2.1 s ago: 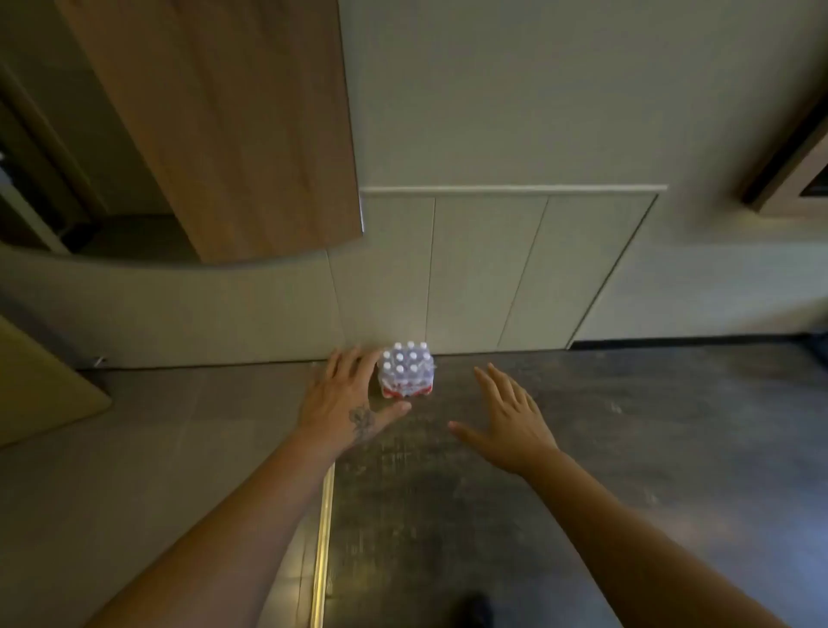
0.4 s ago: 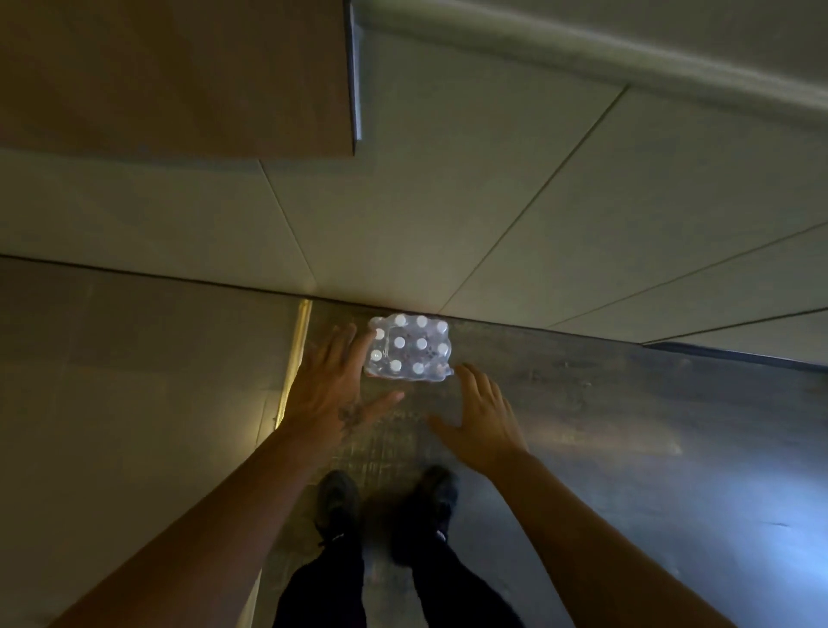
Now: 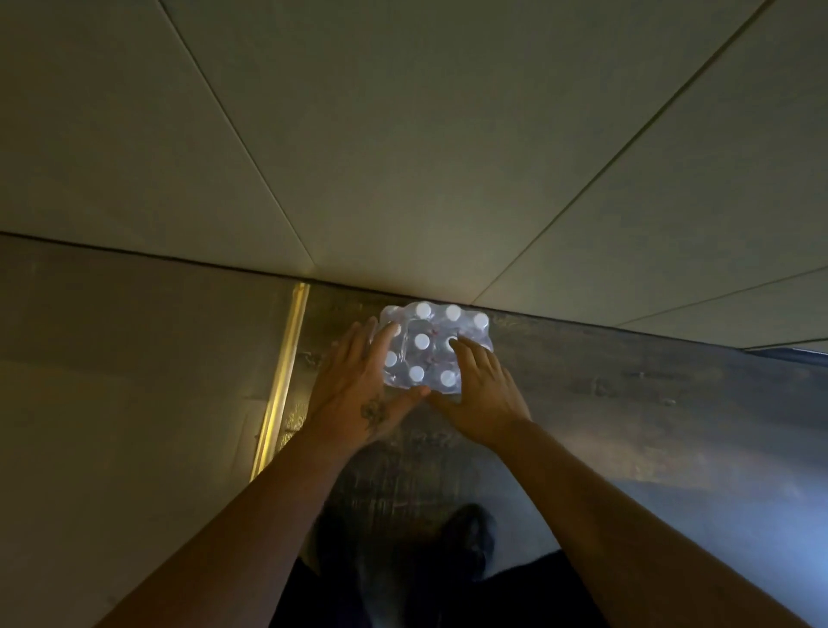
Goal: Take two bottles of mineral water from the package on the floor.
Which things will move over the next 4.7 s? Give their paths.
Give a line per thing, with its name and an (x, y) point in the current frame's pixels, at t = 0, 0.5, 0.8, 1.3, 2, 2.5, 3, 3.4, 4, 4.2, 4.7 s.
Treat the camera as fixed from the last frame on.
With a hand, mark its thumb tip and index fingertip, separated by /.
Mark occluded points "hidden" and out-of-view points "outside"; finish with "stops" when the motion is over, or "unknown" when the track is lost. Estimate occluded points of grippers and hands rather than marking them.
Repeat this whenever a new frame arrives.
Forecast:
clear water bottle with white cap and red-white label: (422, 344) (422, 344) (420, 341) (424, 337) (427, 316) (422, 309) (425, 305) (421, 297) stops
clear water bottle with white cap and red-white label: (450, 344) (450, 344) (450, 344) (450, 344) (450, 344) (451, 341) (452, 337) (452, 334) (470, 297) stops
left hand: (434, 380)/(395, 315) (425, 369)/(411, 308) (426, 373)/(410, 316) (435, 362)/(416, 304) (449, 350)/(433, 303) (439, 348)/(422, 306) (441, 342)/(424, 304) (436, 333)/(421, 302) (442, 334)/(426, 296) stops
right hand: (423, 388)/(452, 336) (413, 354)/(421, 327) (418, 346)/(422, 326) (421, 336)/(425, 315) (436, 283)/(441, 278) (438, 347)/(444, 333) (446, 350)/(448, 331) (458, 320)/(465, 307) (475, 284)/(485, 270) (462, 287)/(472, 270) (446, 324)/(458, 286)

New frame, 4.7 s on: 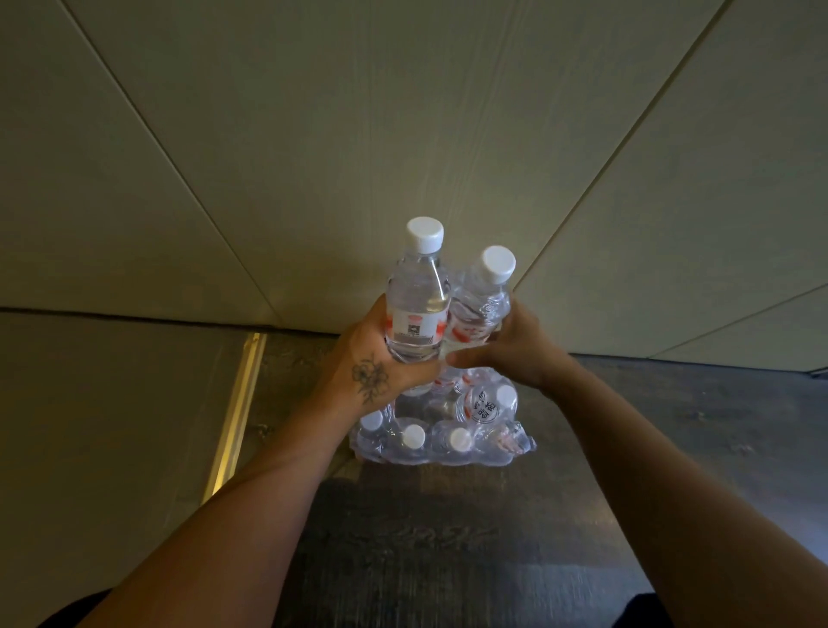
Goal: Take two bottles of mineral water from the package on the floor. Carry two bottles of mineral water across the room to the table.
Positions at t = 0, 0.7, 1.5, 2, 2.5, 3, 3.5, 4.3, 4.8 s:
clear water bottle with white cap and red-white label: (417, 312) (415, 307) (397, 276) (448, 143) hidden hidden hidden hidden hidden
clear water bottle with white cap and red-white label: (475, 320) (484, 299) (533, 284) (668, 155) hidden hidden hidden hidden hidden
left hand: (451, 363)/(425, 313) (449, 365)/(411, 308) (468, 348)/(407, 282) (582, 253)/(451, 194) unknown
right hand: (451, 352)/(462, 298) (431, 361)/(450, 310) (483, 391)/(492, 319) (577, 342)/(553, 261) unknown

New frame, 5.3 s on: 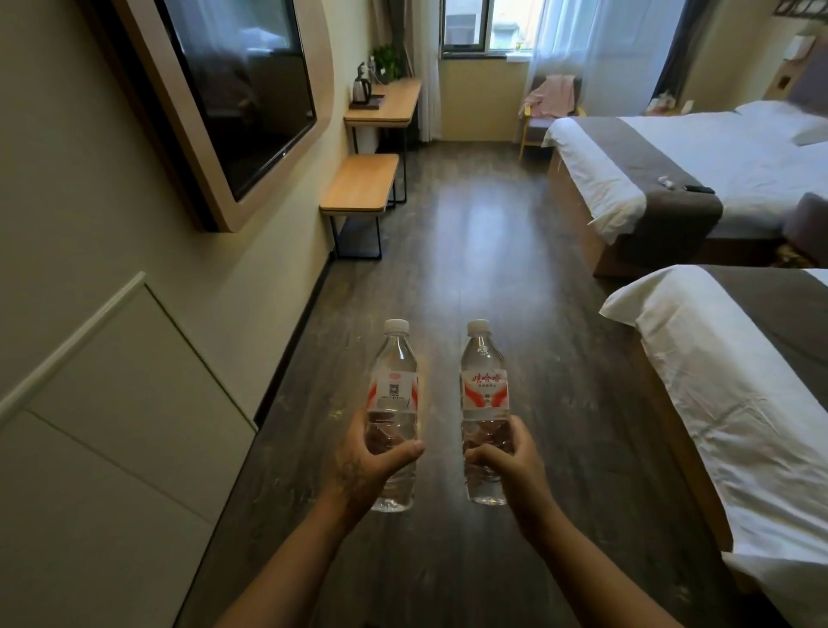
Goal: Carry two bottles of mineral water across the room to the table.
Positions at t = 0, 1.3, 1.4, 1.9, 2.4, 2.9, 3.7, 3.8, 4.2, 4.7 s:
clear water bottle with white cap and red-white label: (392, 414) (422, 171) (426, 161) (423, 128) (418, 107) (428, 93) (429, 75) (429, 74) (432, 69) (435, 63)
clear water bottle with white cap and red-white label: (485, 410) (471, 175) (472, 164) (460, 133) (450, 112) (457, 95) (453, 75) (453, 75) (455, 70) (456, 63)
left hand: (428, 447)/(395, 396) (436, 172)/(423, 177) (438, 162)/(426, 167) (432, 127)/(423, 134) (426, 106)/(419, 112) (435, 94)/(429, 97) (434, 74)/(430, 80) (434, 72)/(430, 79) (437, 68)/(432, 74) (440, 62)/(435, 67)
right hand: (467, 455)/(478, 415) (462, 183)/(468, 185) (464, 170)/(468, 174) (453, 139)/(457, 143) (444, 115)/(448, 120) (452, 98)/(454, 104) (449, 77)/(452, 83) (448, 76)/(451, 82) (451, 71)/(453, 77) (453, 63)/(455, 69)

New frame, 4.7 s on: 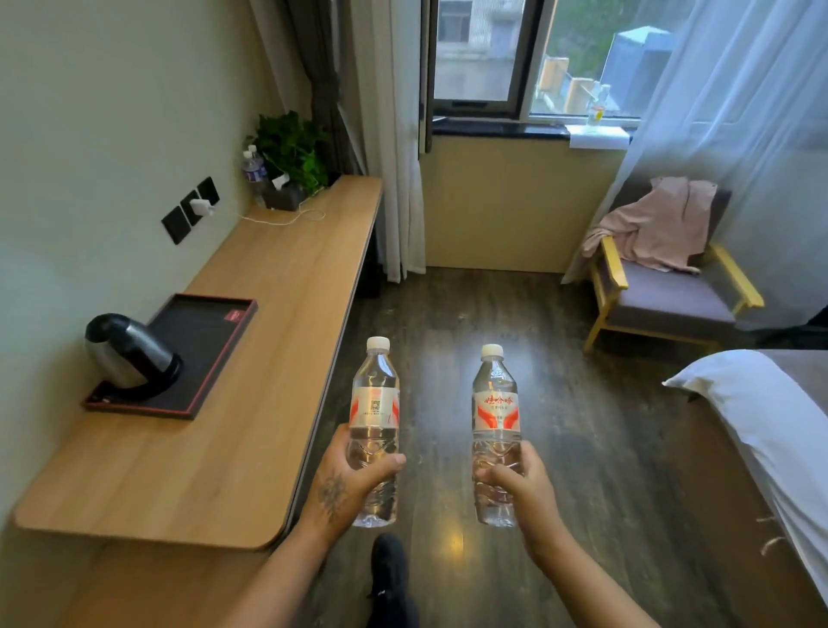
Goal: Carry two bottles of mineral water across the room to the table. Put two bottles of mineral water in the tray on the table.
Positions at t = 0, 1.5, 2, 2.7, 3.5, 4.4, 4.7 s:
clear water bottle with white cap and red-white label: (374, 430) (423, 193) (410, 181) (320, 219) (209, 274) (192, 246) (183, 249)
clear water bottle with white cap and red-white label: (495, 434) (480, 195) (467, 190) (359, 201) (247, 247) (219, 233) (205, 238)
left hand: (402, 461)/(379, 433) (438, 197)/(424, 201) (424, 184)/(411, 188) (346, 213)/(318, 228) (238, 260)/(212, 284) (217, 232)/(197, 255) (206, 236)/(180, 256)
right hand: (481, 476)/(486, 447) (473, 203)/(476, 208) (459, 200)/(463, 202) (373, 210)/(360, 214) (268, 258)/(256, 262) (243, 236)/(229, 246) (219, 242)/(213, 249)

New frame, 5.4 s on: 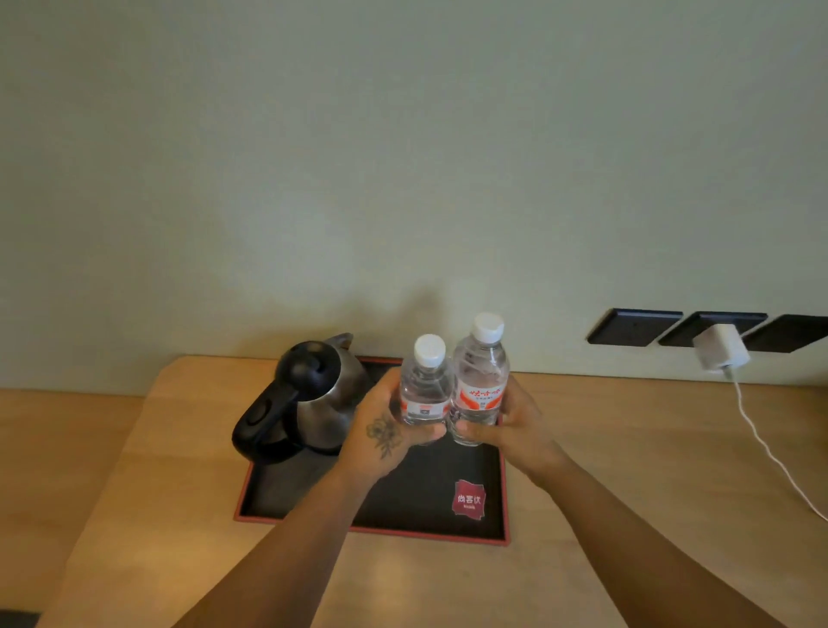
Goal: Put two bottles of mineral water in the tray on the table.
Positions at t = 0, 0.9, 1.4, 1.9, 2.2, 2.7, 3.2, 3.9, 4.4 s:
clear water bottle with white cap and red-white label: (426, 392) (446, 367) stops
clear water bottle with white cap and red-white label: (480, 382) (494, 371) stops
left hand: (435, 434)/(417, 377) (459, 399)/(443, 347) (455, 354)/(463, 312) (456, 348)/(461, 326) (460, 348)/(453, 327) (458, 375)/(434, 324) (447, 399)/(436, 369) (457, 390)/(438, 369) (463, 388)/(430, 354)
right hand: (455, 426)/(470, 370) (470, 402)/(490, 359) (500, 352)/(517, 305) (494, 350)/(488, 329) (494, 348)/(488, 332) (482, 362)/(496, 305) (478, 393)/(503, 353) (479, 401)/(499, 365) (489, 421)/(516, 352)

